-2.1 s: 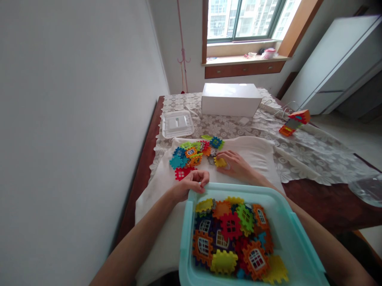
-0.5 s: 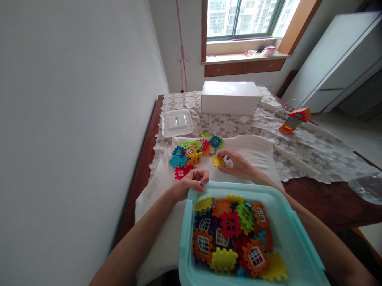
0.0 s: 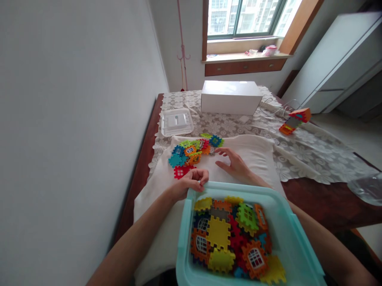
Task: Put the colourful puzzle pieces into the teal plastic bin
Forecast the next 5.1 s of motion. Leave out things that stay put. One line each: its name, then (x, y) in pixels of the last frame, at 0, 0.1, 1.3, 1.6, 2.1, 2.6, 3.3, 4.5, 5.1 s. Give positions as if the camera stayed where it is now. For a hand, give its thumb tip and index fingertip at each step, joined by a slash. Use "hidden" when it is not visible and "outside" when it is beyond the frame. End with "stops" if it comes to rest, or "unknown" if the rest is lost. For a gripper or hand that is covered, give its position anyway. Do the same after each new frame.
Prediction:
blue and green puzzle pieces: (215, 141) (215, 141) (215, 141) (217, 147) (222, 149) (227, 146) (230, 207) (242, 225) (242, 225)
grey window and orange puzzle pieces: (209, 150) (209, 150) (212, 160) (212, 160) (212, 160) (212, 160) (212, 160) (210, 167) (213, 165)
right hand: (218, 162)/(215, 151) (213, 166)/(209, 150) (213, 165)/(213, 159) (222, 156)/(218, 146) (224, 154)/(224, 150) (226, 151)/(230, 145) (259, 188)/(223, 173) (213, 175)/(206, 161) (213, 172)/(214, 169)

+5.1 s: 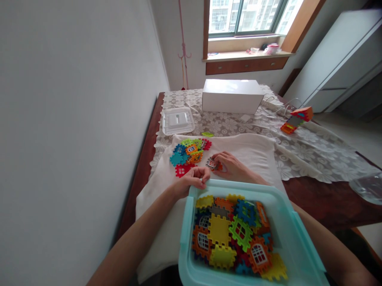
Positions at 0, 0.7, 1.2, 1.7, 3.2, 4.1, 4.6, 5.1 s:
grey window and orange puzzle pieces: (214, 164) (264, 244) stops
orange, yellow and green puzzle pieces: hidden hidden (202, 146) (208, 147) (223, 228) stops
pile of colourful puzzle pieces: (186, 154) (186, 154) (186, 154) (186, 154) (206, 155) (210, 153) stops
right hand: (213, 170)/(215, 168) (227, 158)/(219, 151) (199, 161)/(196, 146) (210, 148)/(210, 150) (199, 168)/(192, 165) (208, 135)/(204, 133) (223, 164)/(216, 156) (213, 178)/(210, 176)

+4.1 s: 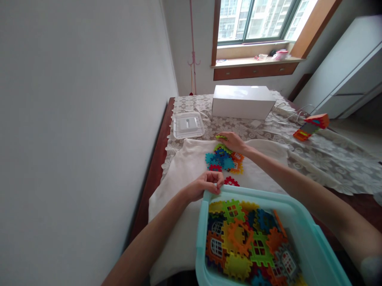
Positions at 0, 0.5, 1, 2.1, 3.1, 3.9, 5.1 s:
green and red puzzle pieces: hidden hidden (228, 179) (249, 156) (257, 157) stops
right hand: (219, 139)/(214, 137) (235, 168)/(227, 160) (225, 183)/(221, 181) (244, 158)/(243, 155) (254, 162)/(255, 155) (251, 159)/(255, 154) (252, 160)/(250, 150)

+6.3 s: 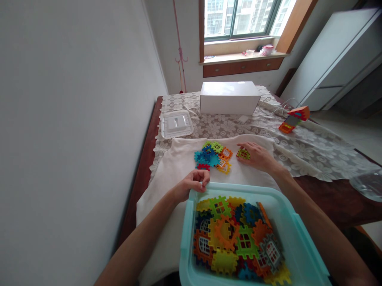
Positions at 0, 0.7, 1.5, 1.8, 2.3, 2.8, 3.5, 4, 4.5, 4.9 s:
green and red puzzle pieces: (244, 153) (243, 153) (244, 154) (243, 154) (243, 154) (244, 154) (243, 154) (243, 153) (257, 182) (252, 225)
right hand: (240, 156)/(236, 146) (240, 156)/(237, 146) (241, 157)/(236, 147) (241, 158)/(236, 146) (241, 158)/(236, 147) (240, 158)/(236, 147) (240, 158)/(235, 147) (240, 158)/(235, 146) (280, 195)/(245, 157) (226, 163)/(227, 151)

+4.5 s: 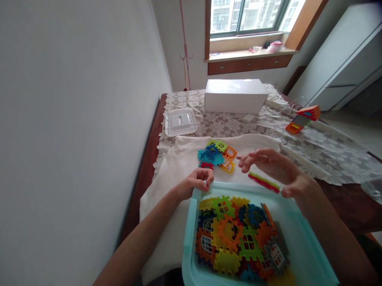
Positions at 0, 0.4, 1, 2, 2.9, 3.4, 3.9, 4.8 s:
teal plastic bin: (254, 237) (253, 239) (252, 240) (252, 240) (253, 242) (255, 243) (231, 223) (237, 227)
green and red puzzle pieces: (264, 183) (248, 215) stops
orange window puzzle piece: (230, 153) (230, 152) (234, 150) (214, 202) stops
yellow and orange window puzzle pieces: (228, 165) (228, 165) (228, 165) (230, 164) (236, 150) (243, 219) stops
left hand: (209, 191)/(205, 184) (209, 189)/(205, 182) (209, 190)/(205, 182) (209, 189)/(205, 182) (208, 189)/(205, 182) (211, 188)/(205, 181) (196, 179)/(198, 173) (197, 182)/(201, 176)
right hand: (287, 197)/(251, 156) (230, 162)/(231, 150) (239, 153)/(242, 148) (225, 172)/(226, 157) (233, 153)/(234, 146) (256, 167)/(232, 163) (226, 166)/(223, 156) (231, 147)/(227, 147)

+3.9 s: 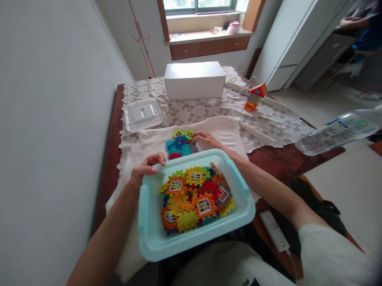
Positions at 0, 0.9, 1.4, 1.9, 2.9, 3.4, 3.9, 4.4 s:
teal plastic bin: (196, 203) (200, 205) (200, 205) (201, 205) stops
grey and lime puzzle pieces: (186, 134) (189, 139) (194, 139) (199, 140) (187, 179) stops
blue and red puzzle pieces: hidden (179, 144) (179, 144) (179, 144) (182, 145) (183, 152) (186, 150) (200, 137)
right hand: (195, 153)/(191, 145) (195, 135)/(193, 135) (191, 144)/(191, 137) (196, 145)/(195, 139) (183, 151)/(182, 140) (187, 153)/(180, 145) (187, 151)/(184, 143) (203, 137)/(203, 127)

